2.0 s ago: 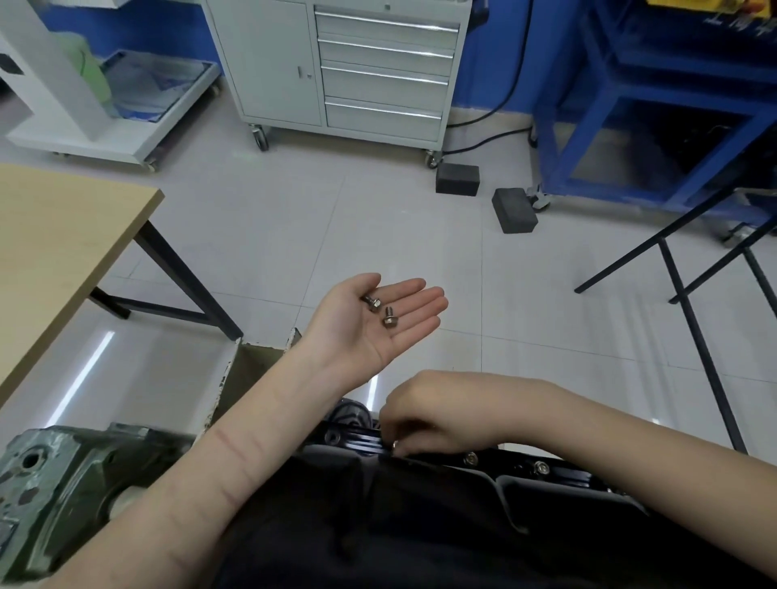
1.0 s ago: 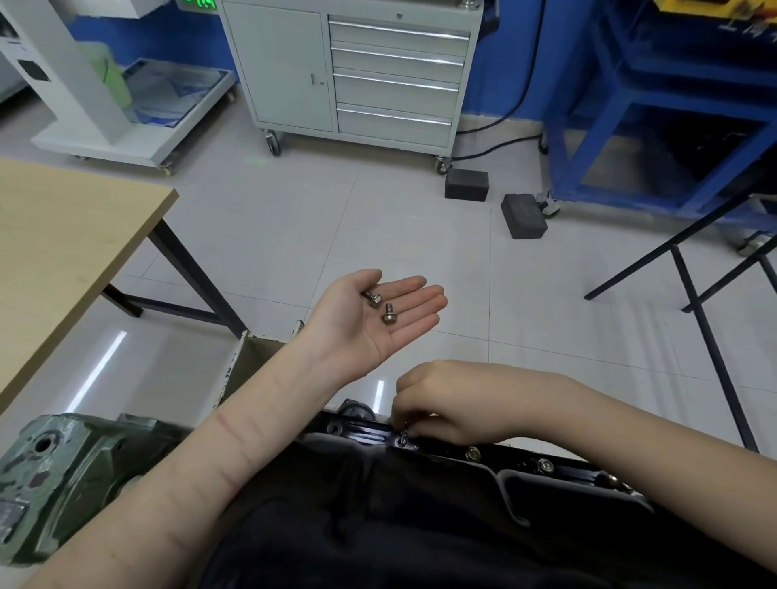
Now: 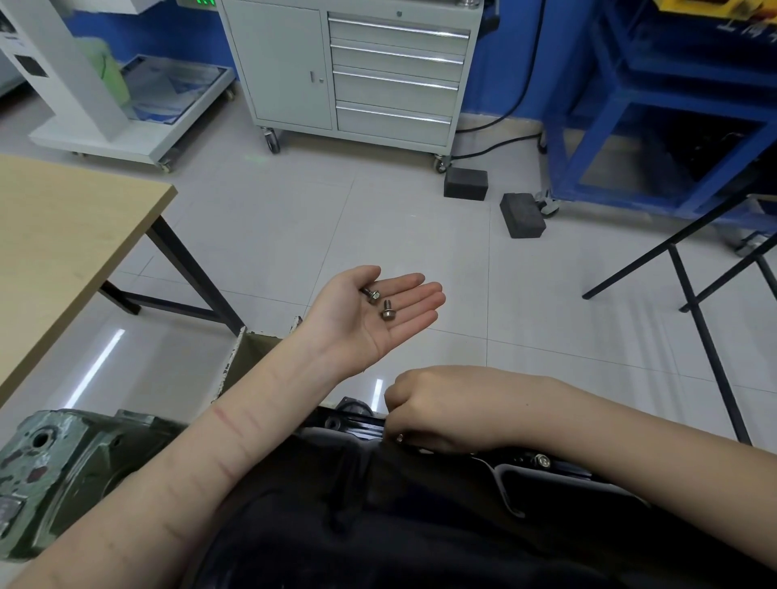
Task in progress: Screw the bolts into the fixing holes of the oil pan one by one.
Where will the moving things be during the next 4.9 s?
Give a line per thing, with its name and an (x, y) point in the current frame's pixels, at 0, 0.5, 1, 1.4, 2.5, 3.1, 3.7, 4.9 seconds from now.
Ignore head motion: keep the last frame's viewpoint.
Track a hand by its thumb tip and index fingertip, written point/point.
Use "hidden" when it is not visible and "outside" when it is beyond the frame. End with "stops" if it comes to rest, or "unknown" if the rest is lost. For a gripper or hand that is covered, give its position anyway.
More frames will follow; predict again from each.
silver flange bolt: (371, 294) (371, 293) (372, 293) (372, 295) (366, 288) (376, 284) (390, 274) (377, 281)
silver flange bolt: (387, 311) (388, 312) (388, 311) (389, 311) hidden (380, 305) (383, 311) (359, 295)
left hand: (385, 270)/(430, 286) (385, 273)/(431, 287) (386, 272)/(431, 288) (386, 273)/(432, 288) (384, 273)/(402, 279) (358, 259)/(415, 277) (399, 276)/(423, 280) (366, 260)/(388, 259)
right hand: (389, 422)/(379, 418) (385, 422)/(380, 417) (383, 421)/(379, 414) (381, 422)/(386, 411) (354, 291)/(353, 274) (385, 292)/(362, 274) (393, 278)/(389, 262) (379, 283)/(371, 270)

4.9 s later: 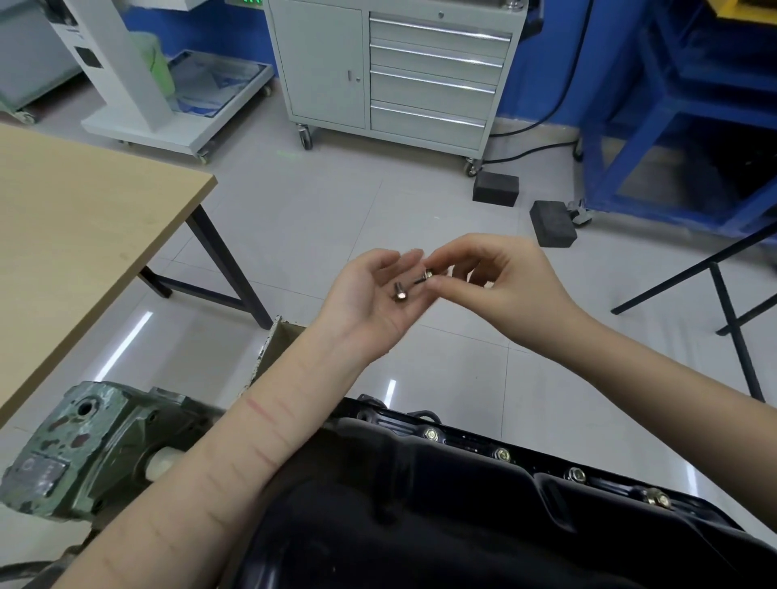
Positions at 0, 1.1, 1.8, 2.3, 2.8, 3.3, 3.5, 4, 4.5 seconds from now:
silver flange bolt: (422, 278) (355, 410) hidden hidden hidden hidden hidden hidden hidden
silver flange bolt: (399, 291) (307, 281) (322, 282) (328, 286) (309, 296) (283, 320) (284, 321) (288, 324) (302, 323)
left hand: (408, 257)/(431, 257) (323, 268)/(334, 248) (337, 272)/(348, 253) (344, 273)/(354, 252) (326, 283)/(339, 261) (303, 306)/(313, 282) (303, 308)/(314, 282) (308, 309)/(318, 285) (320, 311)/(332, 286)
right hand: (422, 281)/(419, 267) (346, 405)/(347, 393) (361, 403)/(346, 402) (358, 399)/(346, 394) (375, 398)/(355, 400) (374, 390)/(362, 397) (372, 391)/(361, 395) (383, 393)/(353, 394) (357, 398)/(351, 386)

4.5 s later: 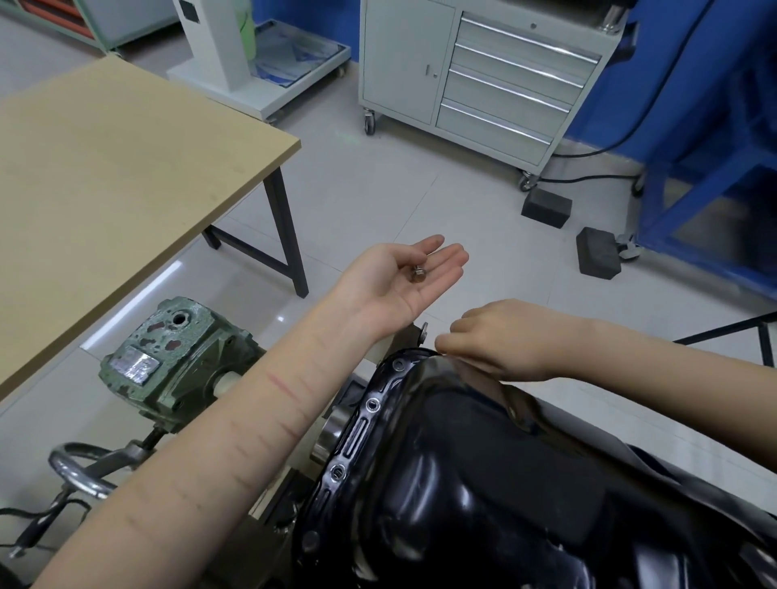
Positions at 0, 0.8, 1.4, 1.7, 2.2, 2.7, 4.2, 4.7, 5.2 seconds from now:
silver flange bolt: (418, 273) (711, 262) outside outside outside outside outside outside outside
left hand: (435, 266)/(455, 245) (518, 270)/(535, 292) (601, 338)/(579, 349) (536, 349)/(503, 348) (535, 395)/(513, 373) (515, 408)/(504, 367) (641, 464)/(672, 514) (372, 379)/(399, 384) (334, 445)/(320, 430)
right hand: (444, 352)/(433, 343) (688, 270)/(704, 260) outside outside outside outside outside outside outside

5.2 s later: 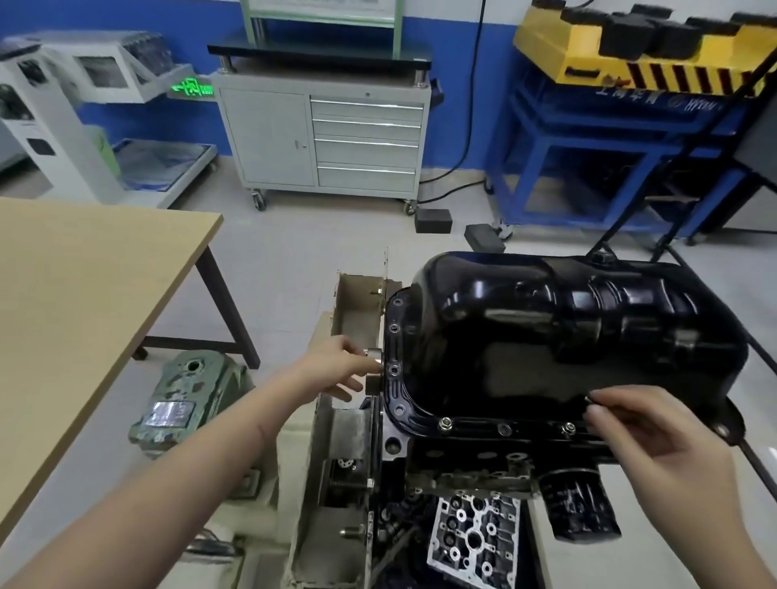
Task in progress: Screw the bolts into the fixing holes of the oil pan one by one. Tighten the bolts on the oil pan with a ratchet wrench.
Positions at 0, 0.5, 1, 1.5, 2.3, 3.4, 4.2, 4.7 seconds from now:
silver flange bolt: (588, 400) (528, 386) (526, 397) (580, 425) (615, 432) (647, 434) (336, 385) (88, 345)
left hand: (381, 366)/(367, 362) (394, 369)/(375, 373) (398, 368)/(382, 374) (401, 309)/(383, 315) (526, 271)/(512, 250) (486, 259)/(502, 244) (316, 319)/(322, 348) (173, 334)/(189, 340)
right hand: (587, 413)/(584, 399) (531, 409)/(523, 391) (529, 416)/(521, 400) (567, 437)/(574, 421) (587, 438)/(603, 425) (617, 435)/(625, 418) (356, 385)/(361, 364) (150, 345)/(136, 311)

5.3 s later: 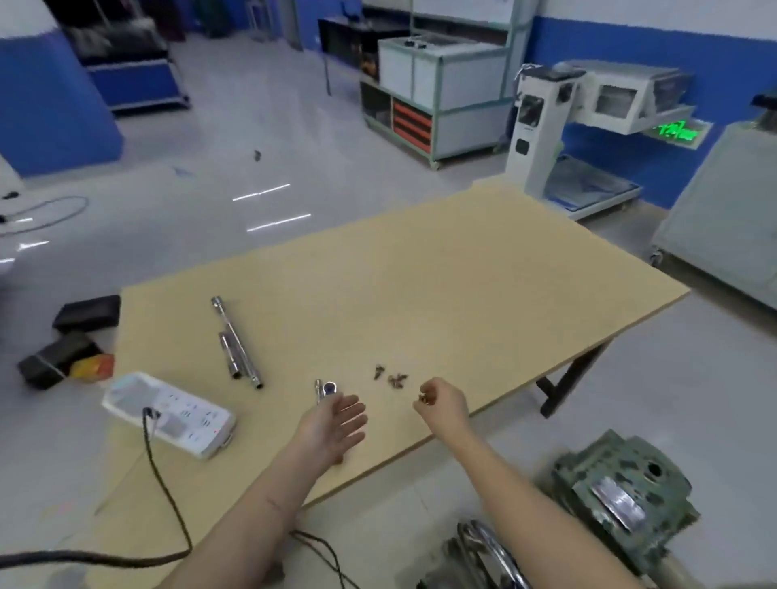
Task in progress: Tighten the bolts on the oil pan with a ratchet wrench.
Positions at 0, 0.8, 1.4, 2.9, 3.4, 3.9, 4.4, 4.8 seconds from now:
silver flange bolt: (422, 397) (405, 399) (391, 401) (391, 401) hidden hidden hidden hidden
red-handled ratchet wrench: (331, 391) (331, 391) (338, 417) (460, 390) (492, 399) (583, 378) hidden hidden
chrome extension bar with socket: (319, 391) (319, 391) (321, 412) (388, 374) (416, 381) (495, 350) outside hidden
left hand: (346, 396)/(360, 402) (311, 421)/(306, 420) (325, 436)/(321, 439) (377, 381)/(367, 395) (402, 386)/(390, 402) (466, 357)/(479, 378) outside unknown
right hand: (416, 403)/(419, 390) (368, 380)/(367, 370) (336, 421)/(342, 419) (440, 328)/(445, 376) (461, 331)/(473, 384) (529, 310)/(519, 340) unknown

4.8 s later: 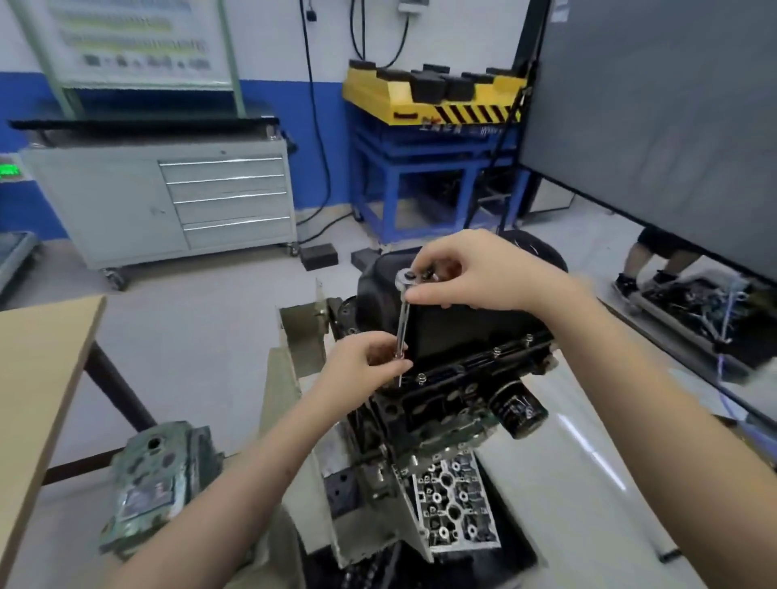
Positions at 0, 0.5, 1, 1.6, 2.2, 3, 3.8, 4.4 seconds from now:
red-handled ratchet wrench: (437, 277) (462, 280) (469, 279) (473, 281) (479, 277) (495, 285) (494, 292) (505, 304)
chrome extension bar with socket: (402, 335) (425, 335) (427, 337) (427, 337) (430, 334) (428, 338) stops
left hand: (412, 363)/(413, 352) (431, 348)/(428, 348) (433, 348)/(428, 345) (433, 349)/(430, 345) (433, 356)/(430, 344) (435, 358)/(436, 353) (440, 356)/(434, 360) (436, 357)/(429, 355)
right hand: (398, 291)/(409, 283) (427, 293)/(429, 280) (433, 291)/(434, 280) (438, 292)/(434, 280) (451, 290)/(443, 279) (445, 302)/(445, 281) (430, 302)/(444, 286) (435, 300)/(470, 284)

